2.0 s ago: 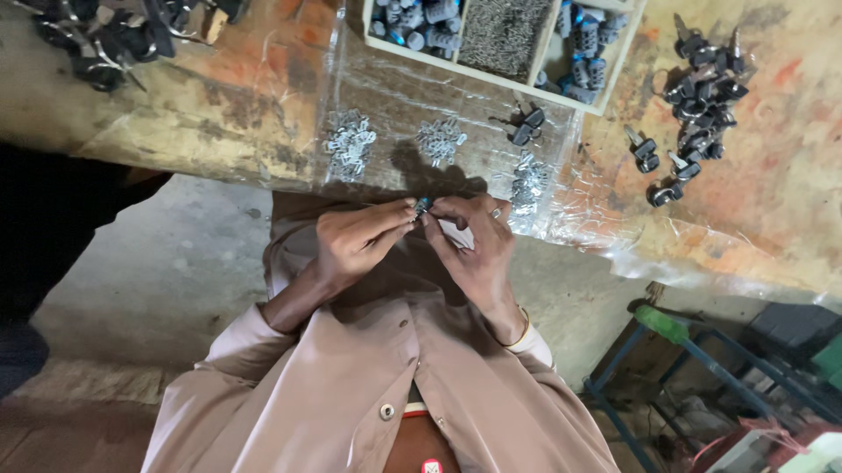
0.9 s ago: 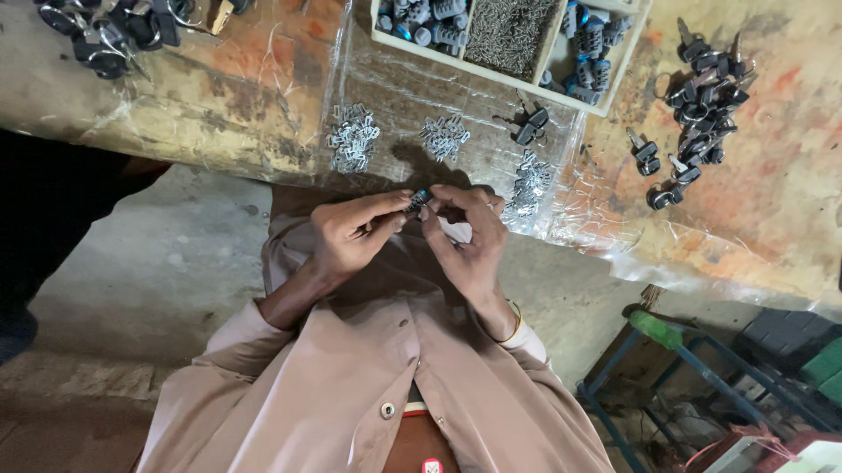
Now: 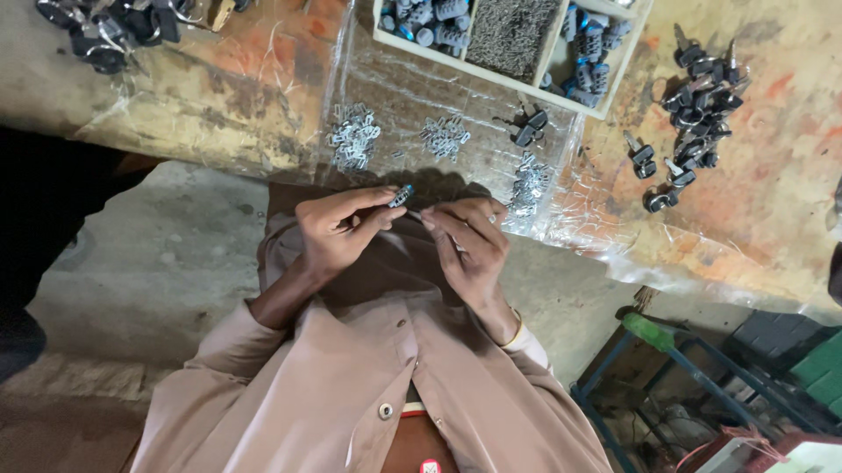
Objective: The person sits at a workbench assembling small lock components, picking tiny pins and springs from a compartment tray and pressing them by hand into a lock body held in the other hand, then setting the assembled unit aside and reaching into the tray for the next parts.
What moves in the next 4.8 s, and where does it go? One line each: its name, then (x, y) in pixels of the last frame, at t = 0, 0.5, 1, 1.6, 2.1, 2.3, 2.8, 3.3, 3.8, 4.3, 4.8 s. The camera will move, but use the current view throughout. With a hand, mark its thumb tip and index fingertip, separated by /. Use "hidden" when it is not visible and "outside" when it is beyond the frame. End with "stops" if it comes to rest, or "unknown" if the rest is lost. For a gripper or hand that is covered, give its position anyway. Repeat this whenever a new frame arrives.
grey lock cylinder with blue end: (401, 196) (356, 218) (399, 216) (414, 221) (412, 223) (412, 223) (394, 211) (405, 212) (403, 212) (392, 216) (385, 216)
left hand: (395, 210)/(388, 191) (348, 228)/(343, 215) (389, 225)/(389, 208) (399, 232)/(400, 217) (394, 234)/(400, 224) (395, 236)/(400, 223) (387, 224)/(381, 207) (397, 223)/(394, 206) (395, 225)/(390, 209) (388, 228)/(378, 211) (380, 229)/(371, 211)
right hand: (427, 223)/(429, 215) (361, 233)/(366, 208) (423, 236)/(429, 225) (419, 237)/(437, 225) (413, 245)/(419, 236) (409, 244)/(413, 231) (415, 239)/(436, 207) (437, 226)/(465, 200) (424, 246)/(429, 240) (402, 232)/(407, 225) (405, 231)/(414, 221)

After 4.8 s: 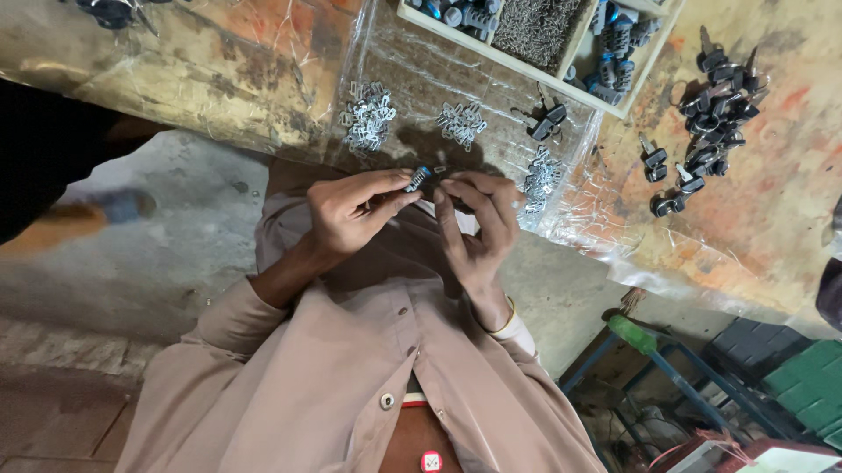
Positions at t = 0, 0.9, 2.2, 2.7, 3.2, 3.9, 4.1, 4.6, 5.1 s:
grey lock cylinder with blue end: (417, 179) (424, 181) (463, 193) (485, 208) hidden hidden hidden hidden hidden
pair of black-headed keys on a ring: (547, 121) (547, 121) (507, 192) (508, 206) hidden hidden hidden hidden hidden
pair of black-headed keys on a ring: (654, 163) (654, 163) (654, 163) (654, 163) (660, 159) (670, 154) (686, 165) (572, 122) (564, 93)
grey lock cylinder with blue end: hidden hidden hidden hidden hidden hidden hidden (731, 8) outside
left hand: (410, 193)/(403, 172) (417, 197)/(411, 177) (455, 192)/(464, 175) (472, 221)/(466, 193) (458, 209)/(455, 181) (557, 56)/(566, 36) (637, 10)/outside outside outside
right hand: (439, 196)/(450, 184) (437, 199)/(447, 193) (524, 201)/(535, 184) (539, 211)/(535, 194) unknown

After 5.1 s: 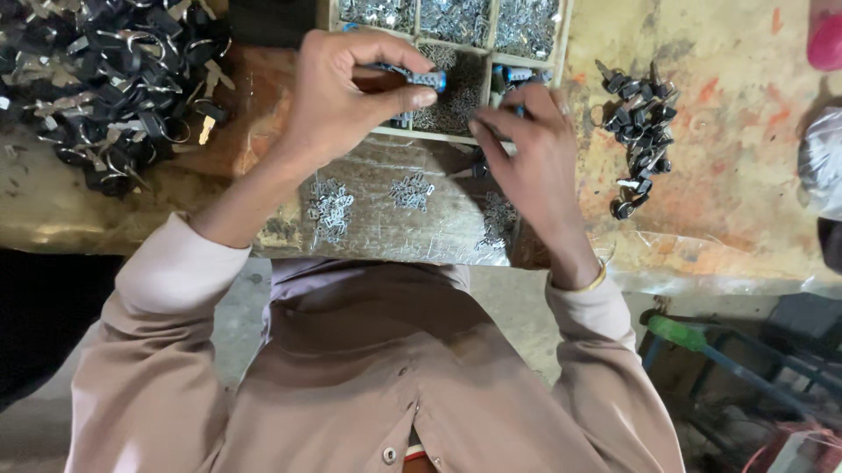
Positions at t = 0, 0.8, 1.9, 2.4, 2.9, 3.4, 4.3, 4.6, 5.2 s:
grey lock cylinder with blue end: (426, 80) (438, 66) (436, 79) (441, 71) (445, 71) (441, 70) (437, 81) (433, 80) (441, 75)
left hand: (431, 93)/(428, 67) (432, 79)/(431, 47) (433, 88)/(432, 65) (433, 90)/(432, 62) (435, 90)/(434, 63) (434, 87)/(429, 59) (435, 93)/(432, 67) (435, 92)/(432, 68) (429, 83)/(431, 56)
right hand: (476, 130)/(480, 117) (467, 68)/(465, 56) (452, 79)/(447, 65) (459, 85)/(463, 68) (471, 64)/(479, 53) (478, 61)/(484, 57) (450, 84)/(457, 71) (448, 83)/(451, 67) (458, 90)/(460, 75)

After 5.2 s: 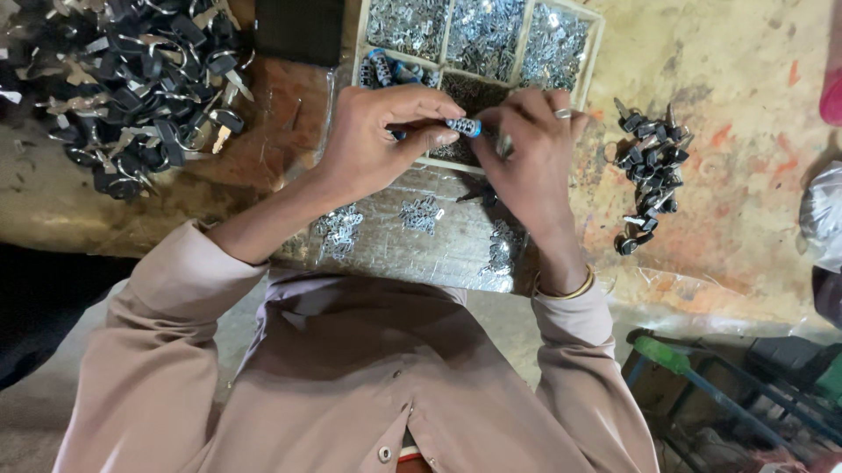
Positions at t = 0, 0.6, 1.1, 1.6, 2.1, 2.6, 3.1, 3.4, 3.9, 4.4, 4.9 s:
grey lock cylinder with blue end: (463, 126) (463, 132) (460, 137) (463, 132) (461, 130) (461, 129) (460, 129) (457, 131) (460, 134) (427, 175) (339, 285)
left hand: (450, 133)/(455, 108) (449, 138)/(450, 119) (450, 141)/(450, 126) (449, 140)/(446, 124) (448, 137)/(444, 121) (448, 137)/(444, 121) (447, 137)/(445, 121) (447, 139)/(446, 123) (447, 143)/(443, 127) (408, 184)/(401, 171) (332, 294)/(323, 277)
right hand: (477, 135)/(481, 122) (487, 120)/(493, 112) (470, 133)/(470, 123) (480, 131)/(475, 117) (477, 128)/(476, 112) (490, 112)/(498, 112) (474, 126)/(479, 118) (472, 127)/(476, 118) (494, 171)/(499, 152) (393, 267)/(397, 243) (374, 301)/(381, 259)

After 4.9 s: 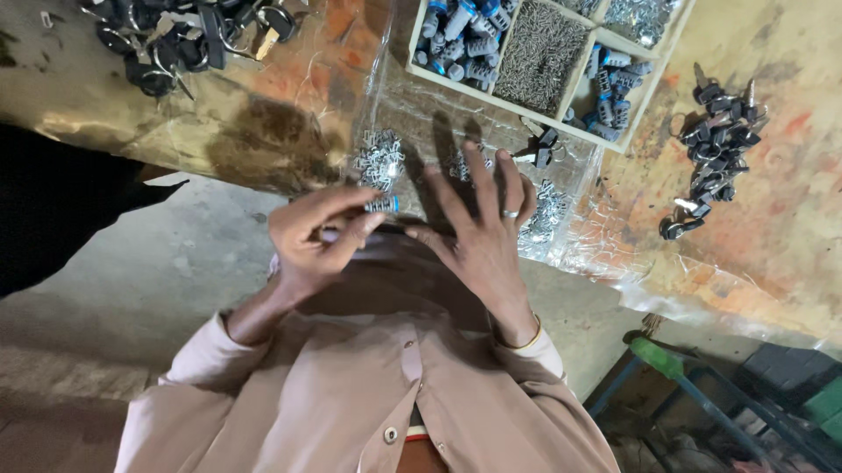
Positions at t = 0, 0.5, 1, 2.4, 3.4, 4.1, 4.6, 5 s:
grey lock cylinder with blue end: (383, 205) (431, 220) stops
left hand: (373, 215)/(367, 193) (418, 229)/(417, 213) stops
right hand: (414, 231)/(431, 184) (470, 235)/(477, 226) (446, 230)/(460, 216) (445, 236)/(448, 225) (441, 234)/(451, 220) (457, 227)/(492, 190) (464, 257)/(469, 253) (451, 236)/(454, 230)

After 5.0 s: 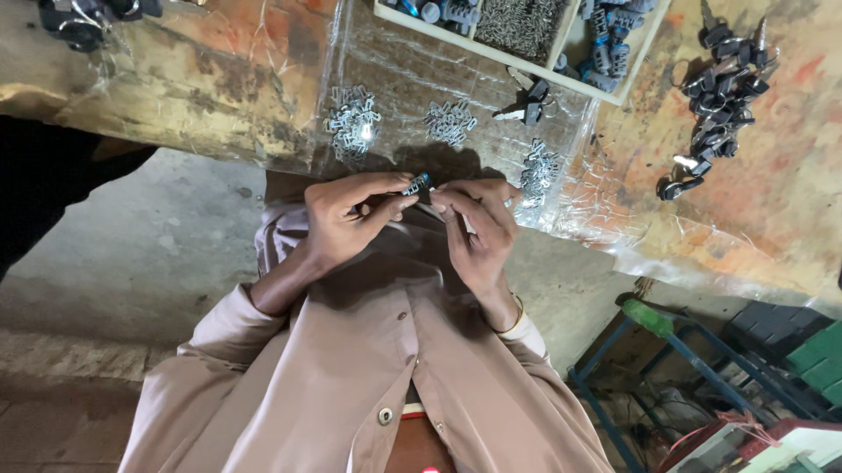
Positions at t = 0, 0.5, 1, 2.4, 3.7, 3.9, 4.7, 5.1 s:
grey lock cylinder with blue end: (417, 184) (421, 186) (419, 183) (373, 188) (425, 186) stops
left hand: (404, 200)/(404, 180) (403, 199)/(405, 184) (407, 197)/(404, 178) (365, 203)/(360, 185) (409, 200)/(410, 182) (403, 202)/(412, 186) (407, 202)/(408, 182) (410, 202)/(409, 183)
right hand: (437, 201)/(439, 194) (430, 202)/(438, 189) (472, 200)/(511, 161) (388, 192)/(392, 156) (433, 203)/(442, 183) (428, 206)/(444, 180) (439, 202)/(450, 181) (432, 205)/(437, 194)

